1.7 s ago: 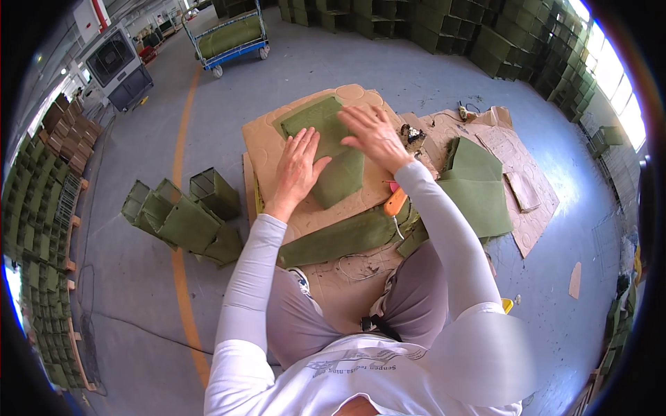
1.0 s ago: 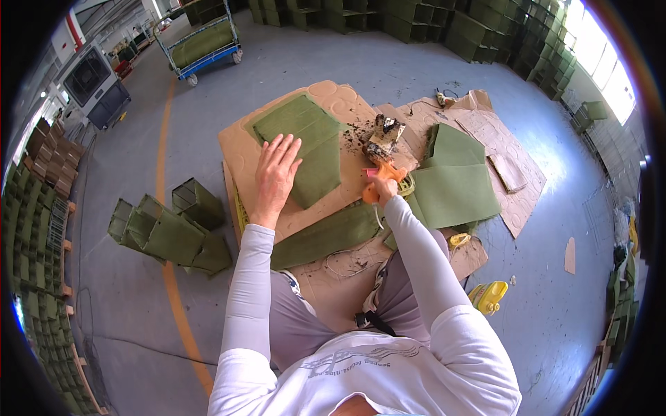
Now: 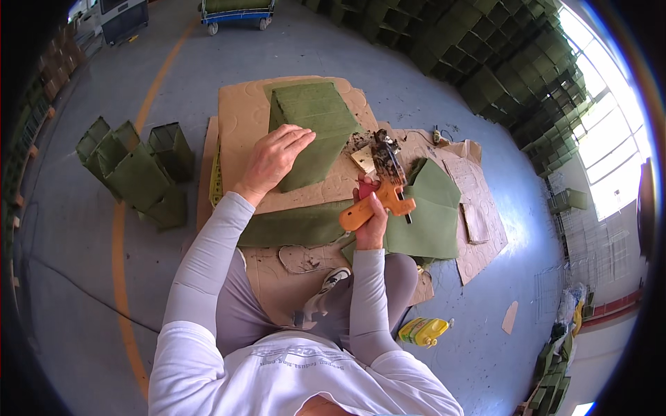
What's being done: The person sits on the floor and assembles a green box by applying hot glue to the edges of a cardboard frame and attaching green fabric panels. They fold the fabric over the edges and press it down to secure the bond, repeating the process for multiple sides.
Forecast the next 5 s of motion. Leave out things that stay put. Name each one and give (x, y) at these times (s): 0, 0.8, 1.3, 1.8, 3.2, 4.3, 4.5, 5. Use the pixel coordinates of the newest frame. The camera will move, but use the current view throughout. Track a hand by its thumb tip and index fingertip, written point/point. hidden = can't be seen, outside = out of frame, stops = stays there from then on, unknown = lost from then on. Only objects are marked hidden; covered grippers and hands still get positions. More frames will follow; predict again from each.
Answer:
orange hot glue gun: (387, 189) (333, 200) (329, 199) (331, 199) (341, 196) (354, 192) (355, 192) (358, 186)
left hand: (301, 143)/(311, 134) (290, 131)/(299, 112) (289, 131)/(298, 113) (289, 130)/(298, 112) (291, 131)/(299, 113) (296, 130)/(301, 110) (303, 131)/(309, 111) (310, 123)/(316, 105)
right hand: (371, 192)/(375, 182) (312, 217)/(317, 203) (307, 216)/(312, 202) (308, 213)/(312, 203) (316, 208)/(321, 201) (331, 201)/(336, 194) (331, 201)/(336, 193) (337, 197)/(342, 190)

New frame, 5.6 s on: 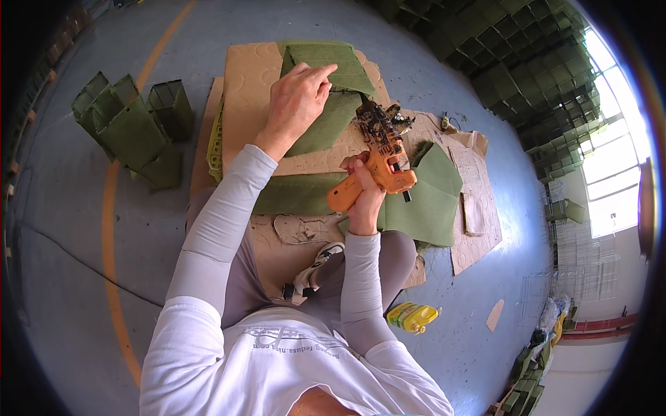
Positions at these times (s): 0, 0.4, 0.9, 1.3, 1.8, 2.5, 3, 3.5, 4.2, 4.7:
green fabric-covered box: (333, 94) (335, 99) (333, 107) (336, 111) (338, 110) (334, 112) (332, 112) (328, 110) (317, 107) (312, 106)
orange hot glue gun: (383, 156) (394, 154) (400, 152) (403, 150) (400, 151) (388, 153) (383, 153) (376, 153) (365, 155) (360, 155)
left hand: (327, 84)/(336, 67) (331, 79)/(338, 62) (332, 76)/(335, 60) (332, 75)/(334, 59) (332, 75)/(335, 59) (333, 76)/(335, 59) (333, 77)/(333, 60) (326, 77)/(329, 61) (317, 78)/(320, 60) (311, 78)/(314, 62)
right hand: (356, 163)/(364, 156) (372, 157)/(376, 152) (377, 155)/(381, 151) (381, 153)/(381, 150) (374, 156)/(379, 150) (364, 158)/(366, 154) (355, 162)/(364, 153) (351, 161)/(355, 154) (337, 167)/(346, 155) (333, 169)/(341, 157)

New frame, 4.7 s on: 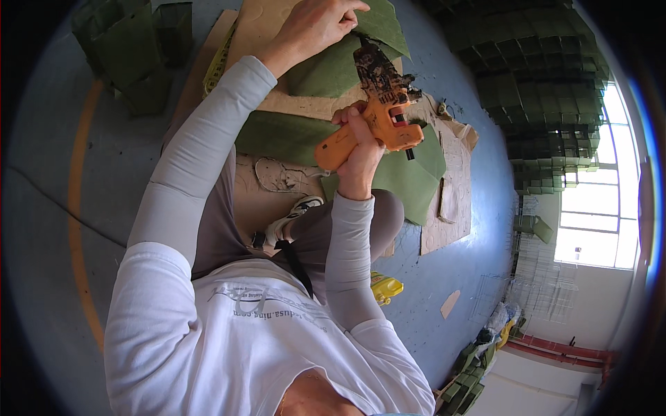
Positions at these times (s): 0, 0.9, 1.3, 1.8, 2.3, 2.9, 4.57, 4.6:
green fabric-covered box: (341, 48) (342, 45) (344, 45) (350, 41) (364, 39) (343, 34) (348, 27) (348, 27)
orange hot glue gun: (382, 107) (374, 107) (378, 112) (397, 135) (378, 116) (374, 119) (385, 118) (385, 118)
left hand: (354, 19)/(361, 6) (351, 19)/(358, 6) (352, 20)/(358, 7) (337, 35)/(354, 20) (337, 49)/(356, 6) (298, 26)/(289, 11) (366, 44)/(363, 55) (366, 44)/(363, 55)
right hand: (350, 113)/(360, 104) (342, 113)/(350, 103) (348, 118)/(359, 107) (385, 128)/(382, 117) (386, 109)/(373, 103) (394, 92)/(379, 99) (380, 54)/(375, 55) (380, 53)/(375, 55)

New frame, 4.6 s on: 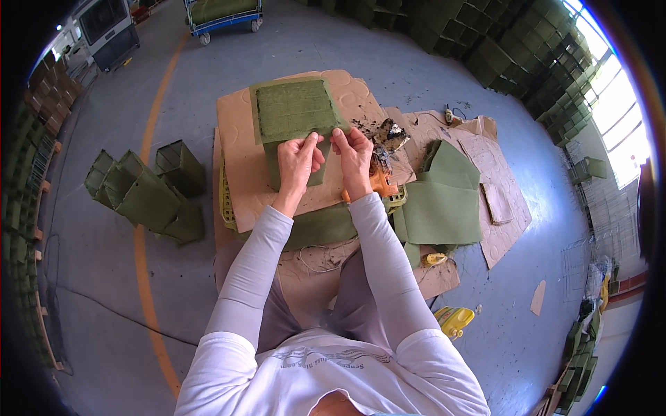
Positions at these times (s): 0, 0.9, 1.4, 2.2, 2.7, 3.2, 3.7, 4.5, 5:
green fabric-covered box: (298, 123) (298, 124) (294, 124) (293, 124) (295, 126) (294, 128) (277, 139) (275, 144) (287, 142)
left hand: (316, 133)/(323, 140) (301, 133)/(308, 141) (285, 135)/(293, 145) (275, 136)/(283, 145) (265, 139)/(271, 150) (259, 97)/(252, 102) (251, 89)/(253, 80) unknown
right hand: (335, 130)/(333, 132) (313, 133)/(312, 139) (298, 135)/(297, 141) (298, 133)/(297, 141) (299, 135)/(299, 143) (313, 135)/(311, 144) (335, 107)/(327, 93) (315, 102)/(301, 99) (360, 177)/(382, 182)

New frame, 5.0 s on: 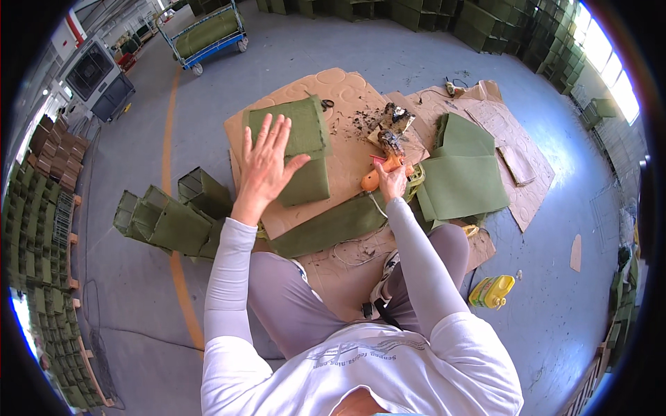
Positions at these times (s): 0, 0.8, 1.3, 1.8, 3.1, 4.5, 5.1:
green fabric-covered box: (296, 146) (282, 150) (283, 148) (283, 148) (287, 148) (287, 142) (293, 146)
orange hot glue gun: (390, 161) (387, 138) (389, 120) (369, 137) (376, 145) (387, 119) (375, 138)
left hand: (310, 159)/(285, 117) (310, 154)/(277, 129) (325, 162)/(283, 131) (327, 164)/(285, 134) (325, 176)/(279, 131) (321, 144)/(286, 113) (262, 112)/(251, 112)
right hand: (375, 165)/(397, 166) (384, 160)/(403, 153) (386, 151)/(391, 144) (376, 170)/(382, 161) (386, 178)/(391, 168) (380, 143)/(384, 139) (363, 159)/(356, 156)

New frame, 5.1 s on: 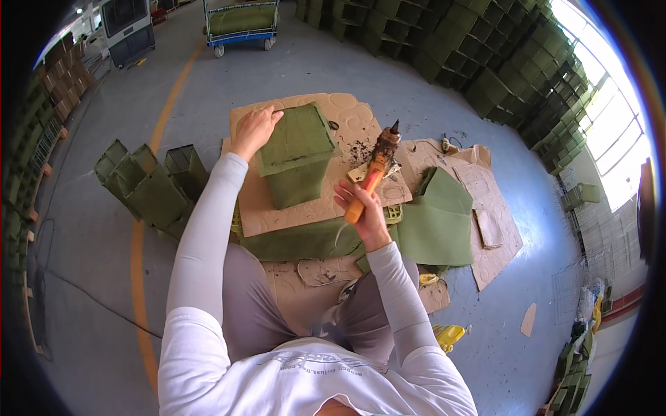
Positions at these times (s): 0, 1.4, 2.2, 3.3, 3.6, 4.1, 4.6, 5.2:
green fabric-covered box: (297, 153) (306, 160) (305, 158) (310, 159) (311, 160) (308, 160) (314, 159) (311, 163)
orange hot glue gun: (377, 168) (404, 168) (328, 117) (409, 180) (405, 213) (394, 198) (377, 187) (375, 200)
left hand: (280, 112)/(269, 108) (289, 173)/(295, 163) (299, 174)/(303, 166) (297, 171)/(302, 162) (295, 174)/(298, 167) (267, 122)/(274, 111) (283, 139)/(283, 124) (296, 108)/(291, 103)
right hand: (358, 185)/(352, 180) (387, 197)/(394, 170) (341, 146)/(339, 136) (403, 188)/(398, 178) (397, 229)/(391, 216) (390, 200)/(382, 195) (377, 179)/(367, 189) (318, 110)/(320, 96)

